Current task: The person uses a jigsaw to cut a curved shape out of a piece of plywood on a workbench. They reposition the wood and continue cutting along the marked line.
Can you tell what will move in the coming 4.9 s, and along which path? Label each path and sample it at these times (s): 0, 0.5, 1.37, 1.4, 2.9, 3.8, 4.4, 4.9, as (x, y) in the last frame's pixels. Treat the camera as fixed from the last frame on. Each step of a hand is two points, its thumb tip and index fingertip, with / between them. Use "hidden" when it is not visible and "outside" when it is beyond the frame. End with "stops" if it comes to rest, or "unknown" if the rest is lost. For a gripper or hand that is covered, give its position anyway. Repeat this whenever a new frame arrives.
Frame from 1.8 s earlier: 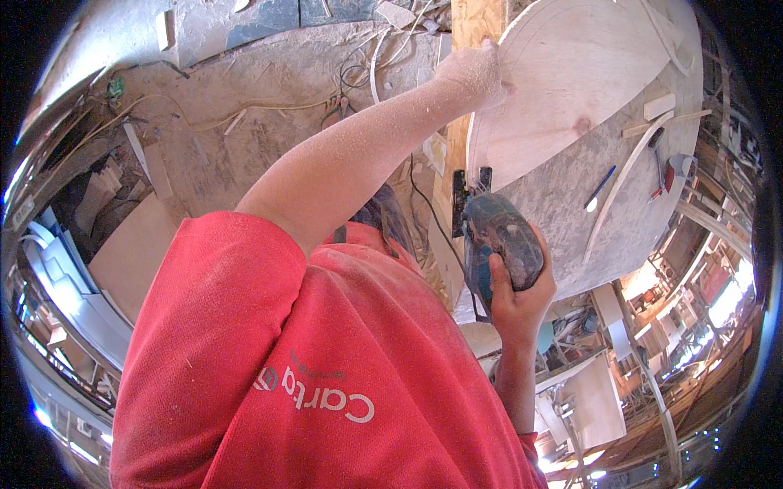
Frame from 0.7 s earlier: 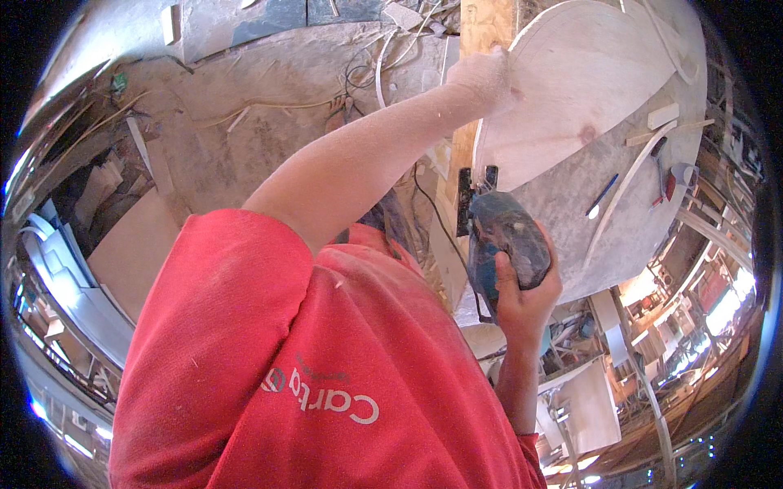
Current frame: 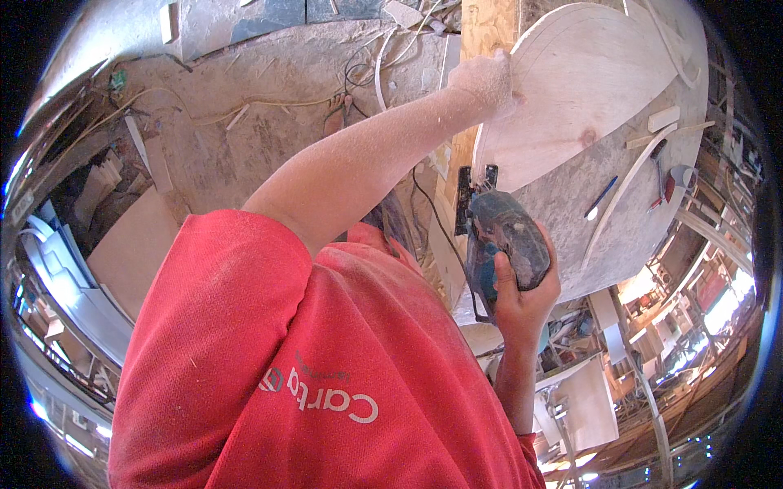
blue-grey electric jigsaw: (504, 240) (504, 238) (505, 233) (505, 233) (507, 223) (504, 211) (504, 194) (495, 233)
large plywood piece with curved edge: (570, 95) (571, 95) (571, 94) (571, 94) (574, 92) (575, 82) (570, 72) (570, 94)
left hand: (521, 102)/(495, 68) (522, 104)/(495, 67) (521, 104)/(496, 70) (521, 104)/(496, 70) (525, 107)/(498, 72) (505, 95)/(487, 76) (494, 83)/(478, 50) (488, 115)/(485, 114)

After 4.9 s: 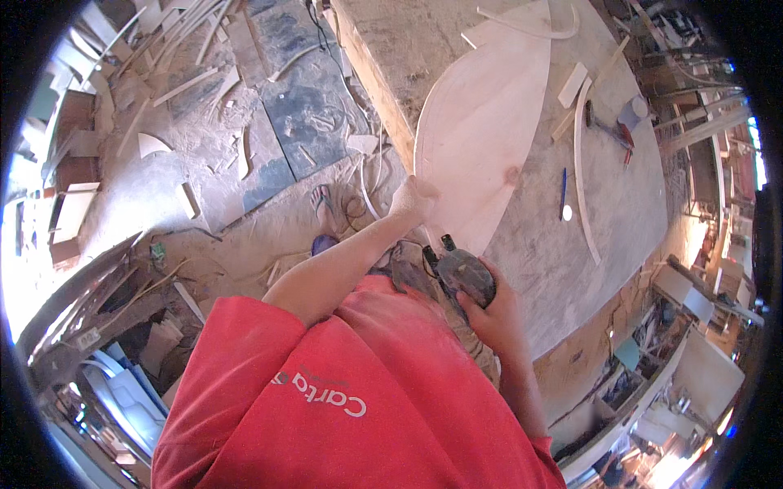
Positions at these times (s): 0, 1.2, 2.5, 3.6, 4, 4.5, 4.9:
large plywood piece with curved edge: (480, 137) (475, 153) (476, 151) stops
left hand: (433, 194)/(433, 195) (440, 161)/(422, 166) (442, 159)/(420, 170) (443, 160)/(420, 166) (443, 161)/(420, 165) (444, 161)/(420, 163) (443, 162)/(419, 158)

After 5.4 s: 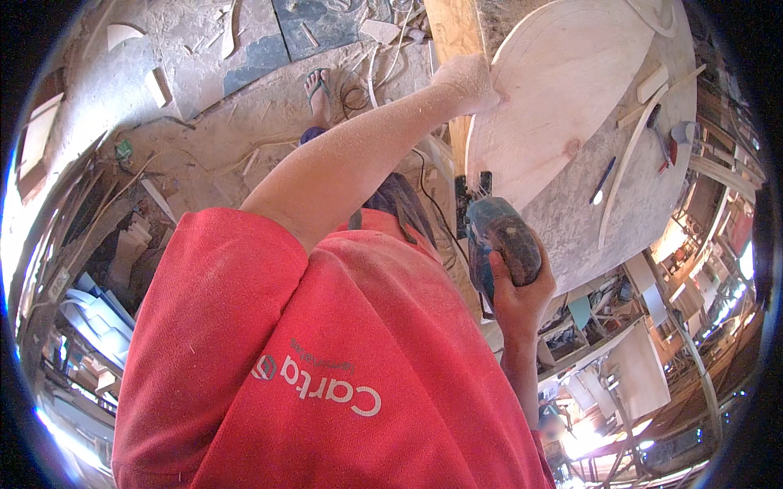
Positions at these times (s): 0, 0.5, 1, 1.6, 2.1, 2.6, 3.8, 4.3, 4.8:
blue-grey electric jigsaw: (499, 238) (499, 237) (499, 235) (499, 232) (501, 229) (502, 227) (501, 223) stops

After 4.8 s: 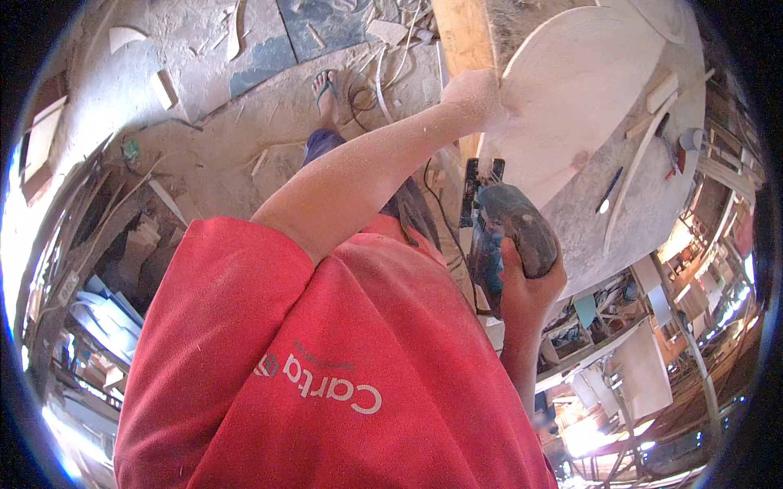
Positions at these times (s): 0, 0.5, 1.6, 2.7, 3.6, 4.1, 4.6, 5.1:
blue-grey electric jigsaw: (508, 231) (503, 267) (505, 267) (505, 264) (505, 259) (506, 256) stops
large plywood piece with curved edge: (566, 108) (552, 132) (551, 137) (553, 134) (555, 131) stops
left hand: (515, 119)/(489, 100) (499, 159)/(482, 148) (514, 112)/(487, 113) (514, 114)/(487, 116) (513, 117)/(485, 115) (514, 116)/(487, 106) stops
right hand: (506, 243)/(532, 224) (499, 284)/(527, 259) (503, 280)/(526, 255) (503, 276)/(528, 251) (503, 272)/(527, 248) (504, 269)/(527, 244) stops

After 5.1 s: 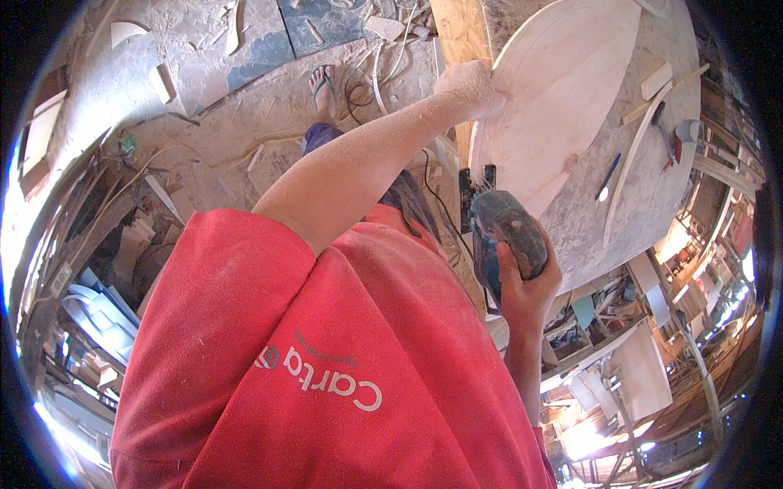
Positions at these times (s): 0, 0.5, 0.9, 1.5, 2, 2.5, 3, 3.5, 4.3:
blue-grey electric jigsaw: (504, 233) (505, 232) (506, 229) (507, 226) (508, 222) (509, 219) (507, 218) (510, 224) (513, 248)
left hand: (508, 100)/(482, 88) (510, 101)/(484, 91) (512, 104)/(485, 93) (511, 104)/(486, 92) (511, 106)/(488, 91) (511, 105)/(486, 93) (512, 104)/(488, 95) (503, 113)/(481, 106) (511, 92)/(482, 95)
right hand: (503, 245)/(527, 222) (503, 243)/(527, 222) (502, 241)/(527, 221) (503, 236)/(528, 216) (507, 233)/(530, 214) (507, 230)/(529, 212) (508, 227)/(529, 209) (509, 237)/(530, 215) (511, 259)/(533, 234)

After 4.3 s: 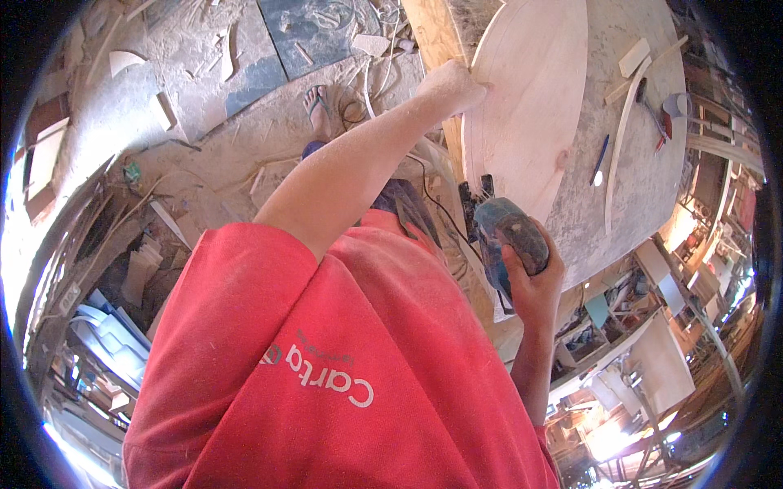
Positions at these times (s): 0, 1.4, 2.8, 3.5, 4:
blue-grey electric jigsaw: (508, 237) (508, 231) (506, 224) (500, 204) (498, 210)
large plywood piece with curved edge: (526, 110) (527, 109) (529, 108) (519, 68) (523, 62)
left hand: (490, 88)/(464, 95) (494, 93)/(464, 96) (493, 94)/(463, 93) (458, 96)/(447, 101) (458, 94)/(445, 100)
right hand: (507, 248)/(527, 222) (506, 243)/(526, 219) (505, 234)/(527, 209) (490, 223)/(516, 200) (487, 235)/(516, 212)

